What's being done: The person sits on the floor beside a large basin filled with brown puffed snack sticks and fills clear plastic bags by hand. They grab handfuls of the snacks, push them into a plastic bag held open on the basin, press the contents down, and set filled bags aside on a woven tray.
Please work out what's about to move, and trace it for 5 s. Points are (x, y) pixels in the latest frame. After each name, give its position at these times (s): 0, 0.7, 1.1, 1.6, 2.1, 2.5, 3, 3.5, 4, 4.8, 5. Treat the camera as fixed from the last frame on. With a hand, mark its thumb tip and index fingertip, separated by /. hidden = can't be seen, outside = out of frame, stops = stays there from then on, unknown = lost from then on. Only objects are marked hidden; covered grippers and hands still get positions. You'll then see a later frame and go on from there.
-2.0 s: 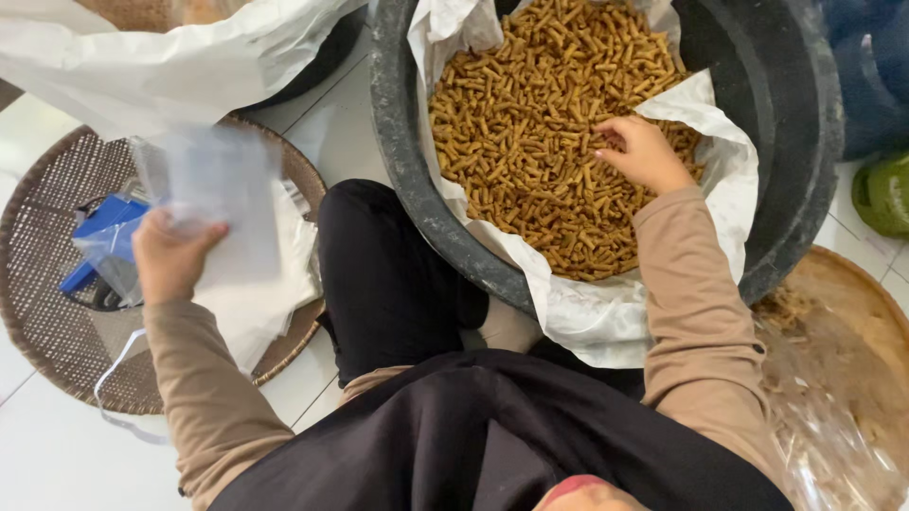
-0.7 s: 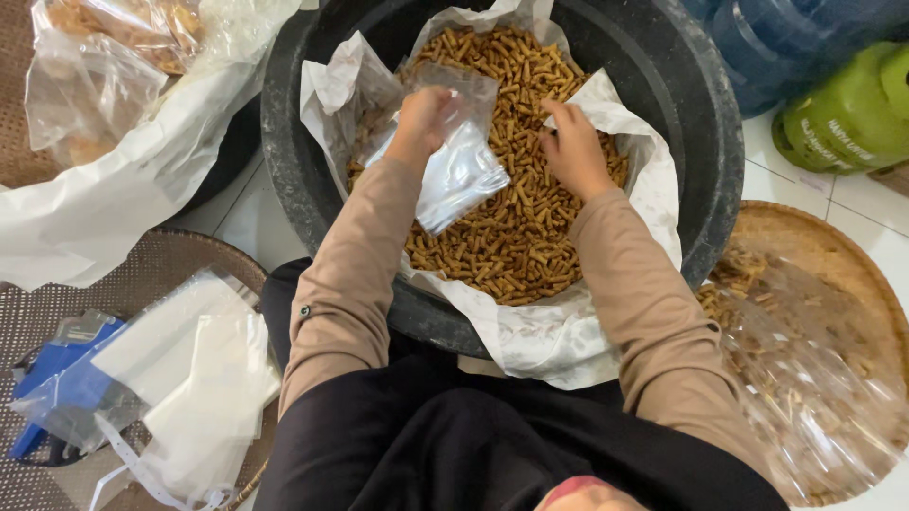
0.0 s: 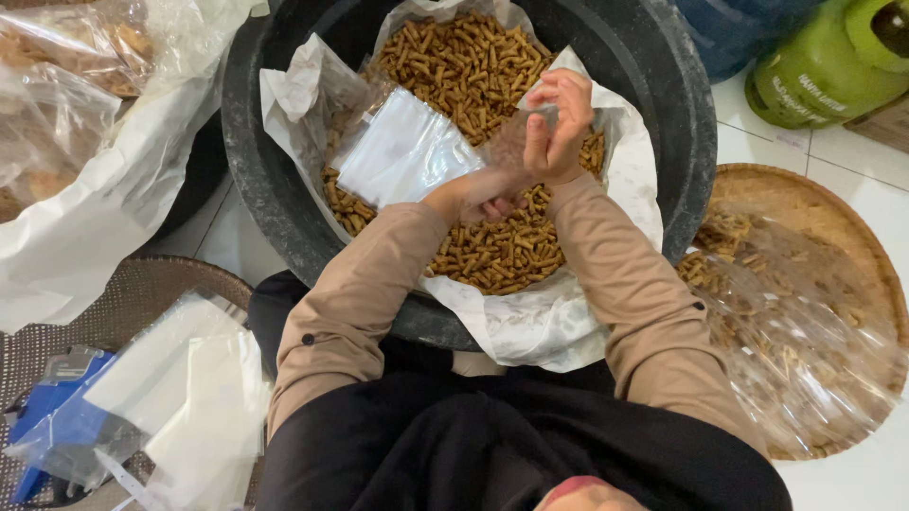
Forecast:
stack of clear plastic bags: (402, 153) (399, 149) (383, 135) (379, 148) stops
clear plastic bag: (514, 145) (525, 143) (524, 148) (521, 148) (525, 147) (426, 79) (444, 87) (529, 121) (478, 142) (411, 84) (415, 75)
left hand: (534, 171)/(535, 188) (464, 201)/(457, 165) (431, 184)/(416, 146) (478, 137)/(462, 128) (508, 134)/(502, 134) (426, 75)/(423, 89) (470, 104)/(447, 90) (525, 162)/(520, 100) (475, 97)/(453, 79) (333, 62)/(355, 66) (338, 62)/(364, 74)
right hand: (535, 117)/(560, 81) (579, 71)/(599, 42) (571, 74)/(586, 46) (565, 75)/(579, 47) (571, 74)/(590, 50) (472, 136)/(458, 119) (491, 122)/(483, 82) (519, 96)/(528, 56) (450, 143)/(446, 93) (436, 270)/(446, 227) (456, 289)/(445, 245)

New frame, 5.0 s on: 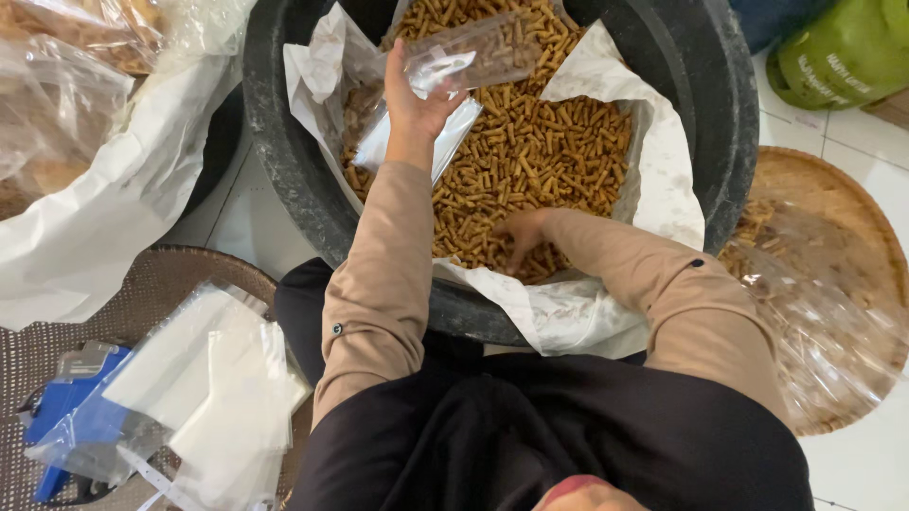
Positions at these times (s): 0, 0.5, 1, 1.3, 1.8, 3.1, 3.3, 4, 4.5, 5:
clear plastic bag: (472, 54) (482, 66) (540, 100) (556, 105) (560, 105) (462, 44) (471, 45) (560, 110) (549, 93) (523, 96)
left hand: (396, 40)/(412, 52) (417, 58)/(419, 70) (473, 88)/(462, 123) (482, 98)/(476, 127) (480, 99)/(479, 123) (393, 77)/(430, 61) (398, 77)/(435, 62) (476, 112)/(484, 118) (457, 115)/(494, 105) (450, 58)/(483, 52)
right hand: (509, 279)/(489, 233) (532, 245)/(511, 238) (639, 44)/(653, 28) (631, 52)/(653, 34) (660, 41)/(631, 48) (498, 287)/(489, 271) (512, 260)/(504, 252) (656, 51)/(651, 33) (672, 51)/(613, 71) (552, 143)/(537, 126)

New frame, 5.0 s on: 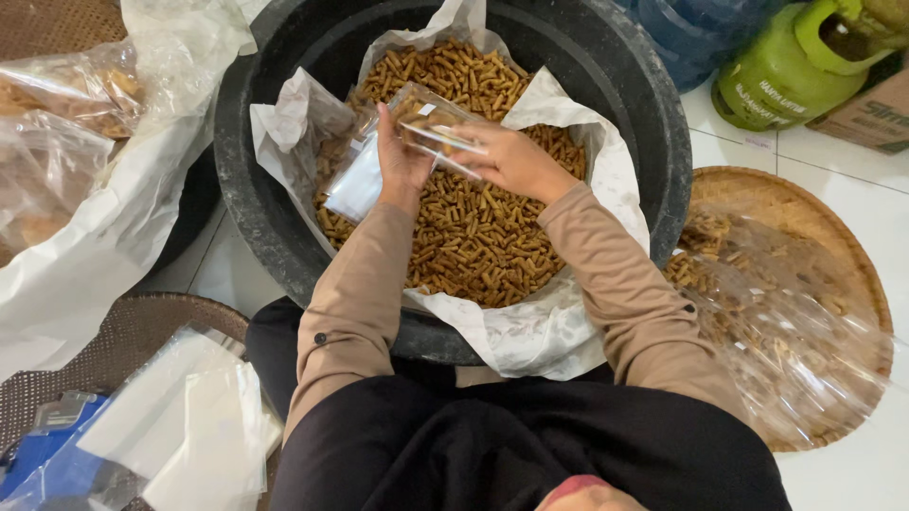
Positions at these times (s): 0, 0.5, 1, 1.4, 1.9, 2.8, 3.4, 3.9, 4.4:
clear plastic bag: (440, 131) (461, 142) (787, 162) (721, 260) hidden hidden hidden hidden hidden
clear plastic bag: hidden hidden hidden hidden (417, 95) (504, 133) (514, 145) (457, 103) (464, 107)
left hand: (373, 102)/(408, 96) (453, 125)/(462, 123) (449, 213)/(426, 176) (429, 200)/(429, 190) (413, 113)/(409, 117) (468, 126)/(484, 128) (484, 128)/(480, 127) (447, 111)/(440, 118) (469, 141)/(453, 90)
right hand: (466, 169)/(448, 155) (473, 183)/(468, 128) (759, 200)/(794, 146) (696, 275)/(686, 240) (721, 162)/(738, 124) (551, 112)/(552, 118) (559, 110)/(577, 93) (473, 163)/(456, 135) (502, 147)/(487, 102)

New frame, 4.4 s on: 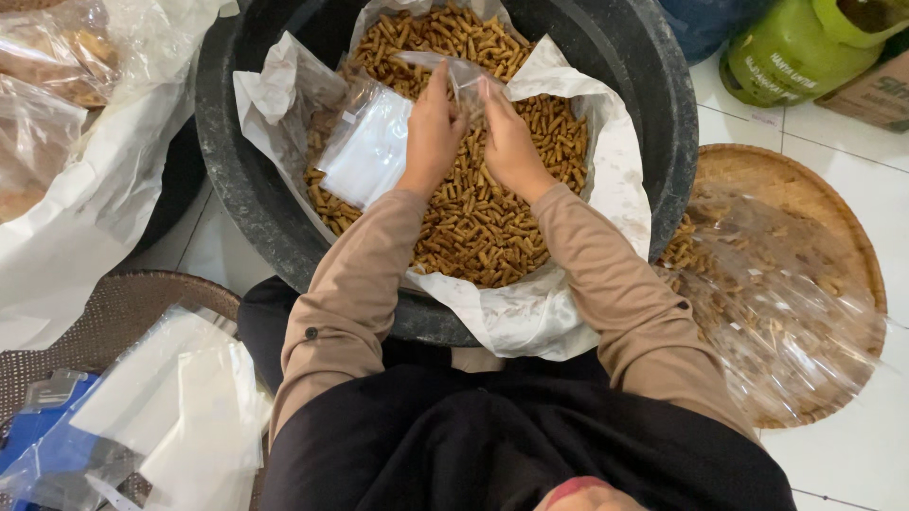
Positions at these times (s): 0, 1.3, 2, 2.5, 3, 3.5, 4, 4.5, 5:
clear plastic bag: (454, 80) (395, 98) (420, 102) (414, 89) (410, 82) (404, 83) (371, 71) (383, 68) (398, 69)
left hand: (459, 116)/(442, 60) (328, 70)/(321, 87) (345, 76)/(351, 91) (340, 82)/(351, 88) (329, 90)/(355, 127) (331, 96)/(373, 101) (294, 92)/(331, 63) (307, 88)/(348, 66) (318, 89)/(357, 72)
right hand: (494, 123)/(478, 74) (489, 233)/(503, 208) (486, 293)/(472, 264) (476, 257)/(456, 250) (452, 4)/outside (461, 56)/(446, 69) (411, 228)/(410, 186) (416, 285)/(404, 246) (466, 258)/(447, 248)

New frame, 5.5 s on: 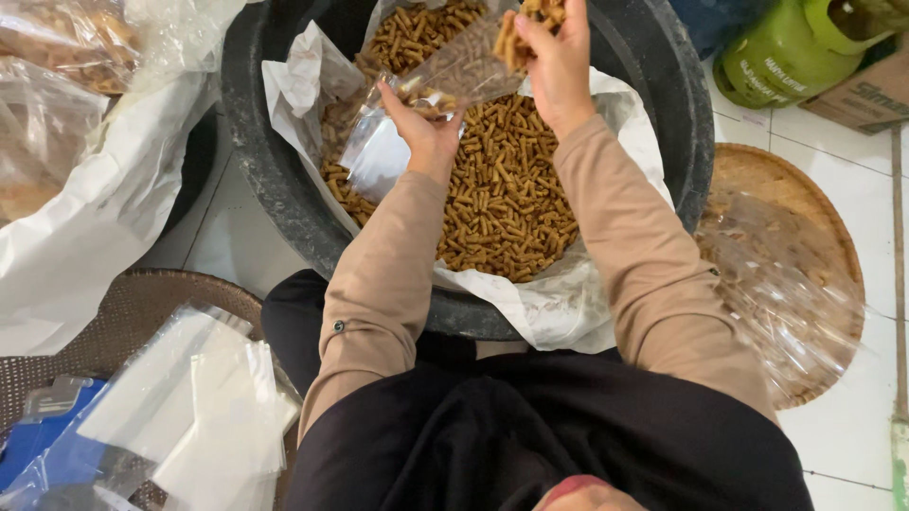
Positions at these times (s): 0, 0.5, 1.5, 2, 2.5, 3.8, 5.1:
clear plastic bag: (457, 71) (449, 68) (454, 80) (475, 98) (618, 122) hidden hidden
clear plastic bag: hidden hidden hidden hidden hidden (463, 65) (510, 79)
left hand: (379, 89)/(403, 80) (362, 106)/(399, 75) (404, 57)/(409, 52) (437, 73)/(449, 69) (534, 153)/(524, 154) (455, 95)/(447, 97) (517, 86)/(494, 56)
right hand: (524, 24)/outside (532, 28)/outside (505, 234)/(509, 227) (516, 94)/(516, 78) (625, 167)/(632, 111) (848, 118)/(857, 99) (554, 136)/(534, 97)

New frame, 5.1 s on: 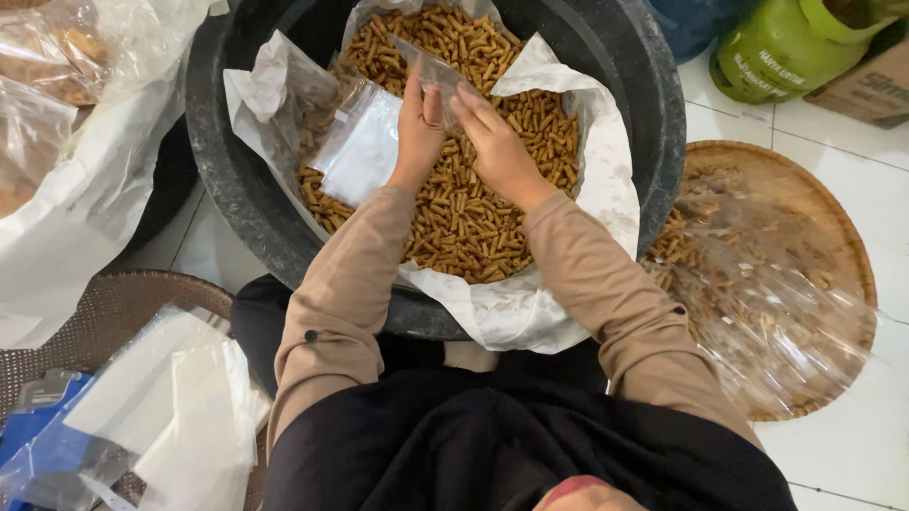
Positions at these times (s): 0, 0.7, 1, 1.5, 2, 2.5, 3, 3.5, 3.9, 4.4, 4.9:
clear plastic bag: (432, 77) (466, 103) (485, 113) (456, 113) (371, 91) (390, 81) (401, 109) (473, 133) (472, 132) (470, 126) (386, 80)
left hand: (439, 84)/(423, 54) (472, 103)/(488, 107) (474, 101)/(501, 106) (469, 97)/(443, 83) (287, 76)/(289, 81) (300, 82)/(323, 99) (319, 98)/(335, 141) (387, 125)/(410, 160) (383, 129)/(430, 142) (379, 131)/(436, 135) (306, 107)/(364, 72)
right hand: (482, 133)/(451, 94) (461, 129)/(447, 94) (485, 116)/(488, 65) (450, 138)/(451, 89) (446, 255)/(465, 229) (447, 291)/(440, 263) (458, 179)/(452, 164) (515, 82)/(523, 72) (538, 76)/(507, 96) (554, 77)/(495, 83) (423, 247)/(418, 207)

